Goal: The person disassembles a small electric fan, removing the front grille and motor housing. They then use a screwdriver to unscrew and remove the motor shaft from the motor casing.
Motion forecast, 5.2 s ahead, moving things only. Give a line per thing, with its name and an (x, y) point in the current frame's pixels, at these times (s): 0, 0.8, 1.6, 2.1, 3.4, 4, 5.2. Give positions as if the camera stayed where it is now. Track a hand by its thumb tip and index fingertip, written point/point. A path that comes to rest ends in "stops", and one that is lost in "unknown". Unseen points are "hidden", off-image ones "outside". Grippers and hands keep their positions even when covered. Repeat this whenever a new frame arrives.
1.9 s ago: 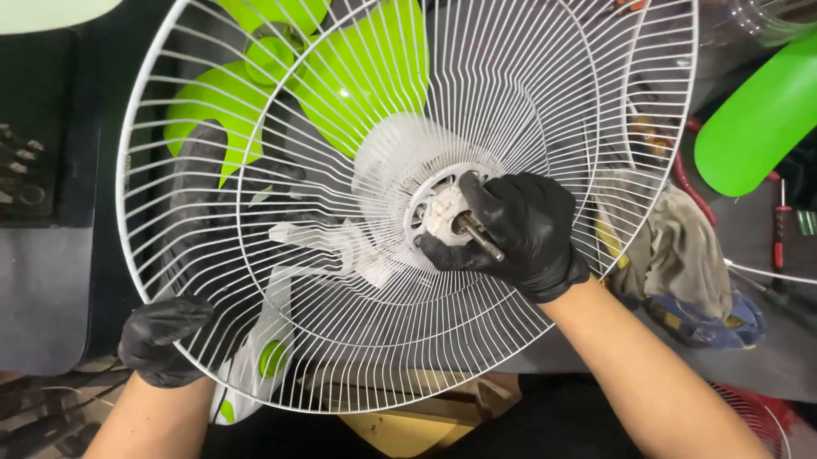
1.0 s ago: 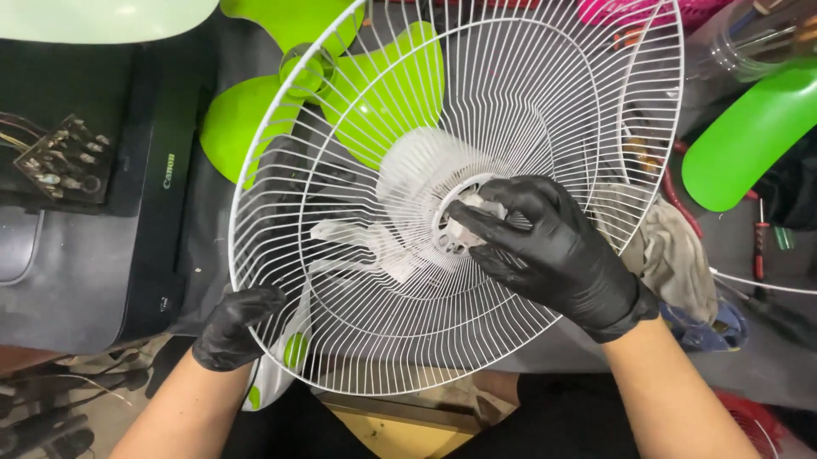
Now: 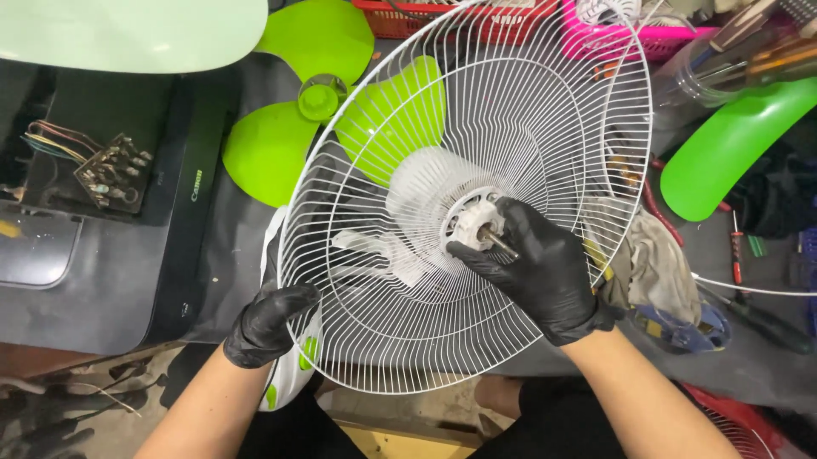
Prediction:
white wire fan grille: (466, 201) (451, 196) (447, 199) (447, 199) (451, 189) (451, 185) (465, 191)
left hand: (297, 312)/(306, 297) (284, 286)/(293, 282) (285, 282)/(289, 275) (283, 274)/(290, 270) (296, 270)/(303, 266) (309, 262)/(317, 258) (316, 270)/(325, 266)
right hand: (459, 248)/(501, 201) (459, 240)/(490, 197) (474, 259)/(475, 200) (478, 256)/(477, 203) (462, 246)/(501, 196) (464, 245)/(502, 200) (468, 251)/(503, 197)

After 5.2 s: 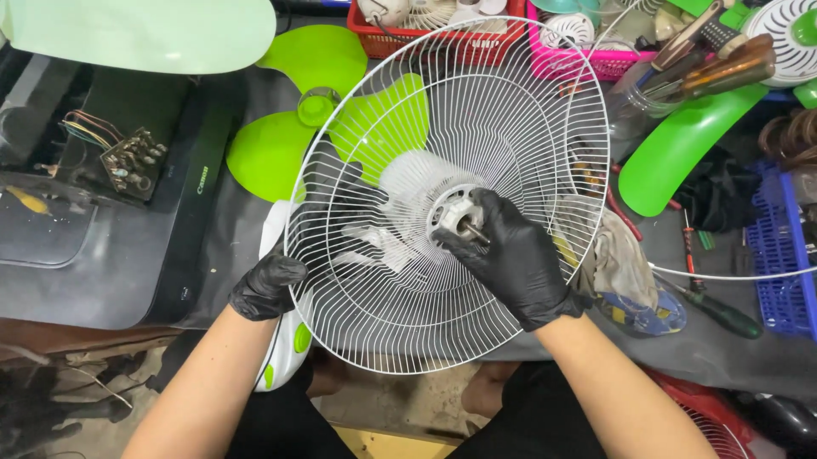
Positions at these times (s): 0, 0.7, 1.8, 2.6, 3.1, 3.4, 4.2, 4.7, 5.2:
white wire fan grille: (447, 200) (445, 199) (453, 212) (463, 222) (456, 220) (463, 205) (473, 191) (540, 199) (540, 130)
white plastic lock nut: (462, 219) (462, 226) (494, 247) (609, 220) (632, 191) (624, 202) (663, 196) (711, 209) (699, 203)
white fan body with motor and base: (383, 242) (383, 242) (383, 242) (383, 242) (373, 265) (383, 264) (382, 241) (389, 269) (379, 288)
left hand: (304, 272)/(313, 269) (310, 270)/(320, 267) (311, 248)/(326, 248) (327, 251)/(345, 250) (341, 218)/(364, 211) (359, 227)/(377, 216) (342, 246)/(355, 227) (416, 264)/(428, 230) (369, 255)/(403, 226)
right hand: (439, 237)/(469, 190) (447, 254)/(463, 198) (485, 270)/(490, 221) (584, 218)/(607, 198) (609, 183)/(621, 184) (607, 203)/(599, 171) (648, 183)/(649, 166) (688, 205)/(690, 188) (698, 176)/(702, 177)

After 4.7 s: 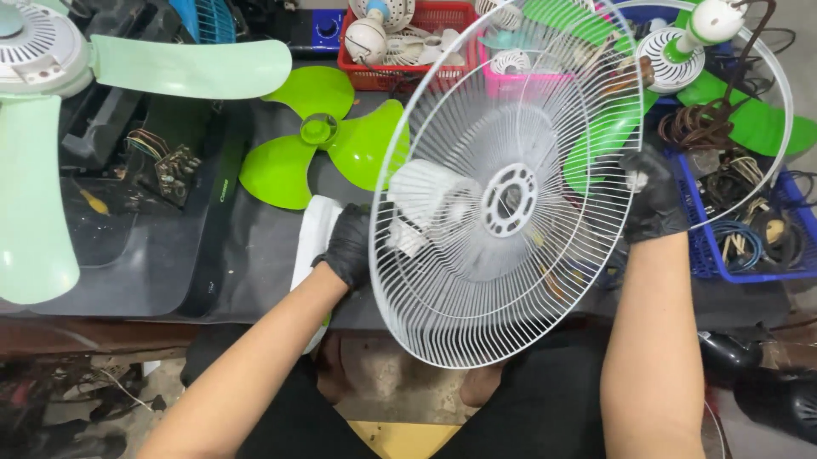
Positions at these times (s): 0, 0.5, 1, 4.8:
white wire fan grille: (507, 189) (499, 131) (404, 93) (583, 373)
white plastic lock nut: (636, 181) (623, 173) (589, 147) (354, 133)
white fan body with motor and base: (393, 232) (389, 238) (383, 230) (390, 190)
left hand: (415, 223)/(421, 200) (381, 208)/(404, 192) (310, 226)/(323, 221) (411, 190)/(388, 174)
right hand: (618, 179)/(619, 168) (618, 153)/(621, 153) (592, 105)/(552, 83) unknown

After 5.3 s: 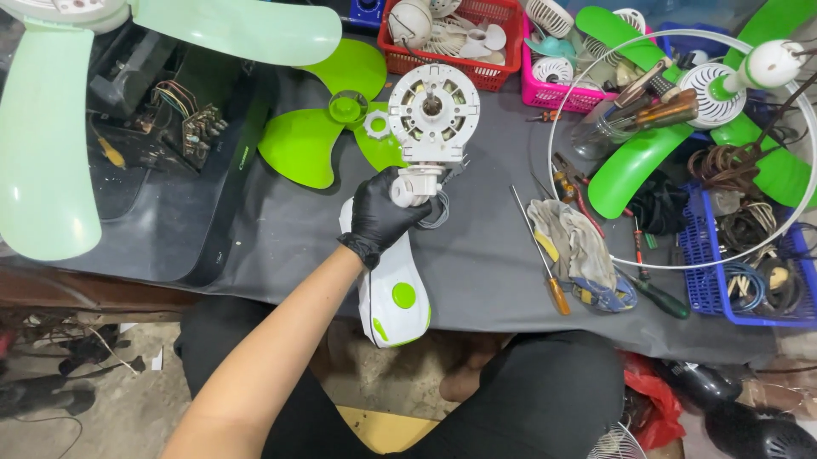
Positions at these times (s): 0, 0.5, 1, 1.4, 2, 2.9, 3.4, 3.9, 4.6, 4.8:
white fan body with motor and base: (408, 198) (407, 201) (418, 214) (412, 211) (412, 223) (416, 216) (413, 216) (401, 221) (386, 205) (394, 214)
left hand: (434, 200)/(412, 181) (430, 209)/(411, 189) (435, 227)/(419, 198) (433, 235)/(424, 202) (440, 223)/(404, 155) (435, 226)/(418, 170) (434, 207)/(399, 142) (423, 189)/(384, 122) (426, 180)/(395, 114) (439, 191)/(408, 123)

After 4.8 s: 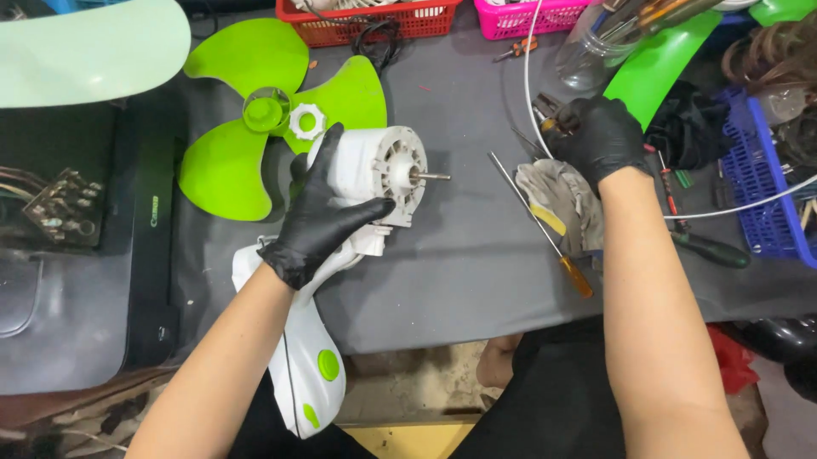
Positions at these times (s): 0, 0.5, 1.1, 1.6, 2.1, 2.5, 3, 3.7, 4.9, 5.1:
white fan body with motor and base: (345, 242) (334, 260) (329, 272) (328, 270) (325, 254) stops
stubby amber-handled screwdriver: (554, 125) (560, 118) (554, 126) (492, 176) (431, 197) (418, 199) (415, 201) (385, 298) (423, 198) (421, 199)
left hand: (392, 200)/(334, 119) (390, 247)/(338, 154) (382, 252)/(328, 162) (384, 239)/(319, 151) (383, 223)/(320, 137) stops
right hand: (551, 140)/(562, 122) (558, 126)/(574, 127) (571, 129)/(557, 124) (509, 166)/(484, 155) (442, 187)/(434, 173) (424, 199)/(419, 182) (426, 204)/(415, 185) (412, 304)/(407, 285) (442, 178)/(425, 180) (443, 183)/(426, 183)

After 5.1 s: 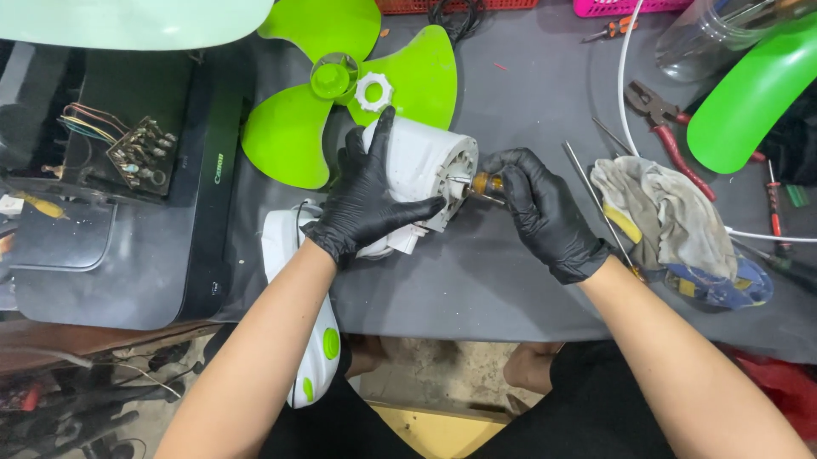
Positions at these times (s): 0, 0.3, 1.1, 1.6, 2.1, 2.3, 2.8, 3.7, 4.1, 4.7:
right hand: (511, 169)/(491, 167) (483, 190)/(487, 171) (504, 163)/(479, 163) (499, 181)/(495, 170) (502, 170)/(481, 169) (502, 165)/(489, 171) (494, 185)/(487, 164) (493, 182)/(485, 163) (491, 185)/(481, 165) (498, 185)/(488, 158)

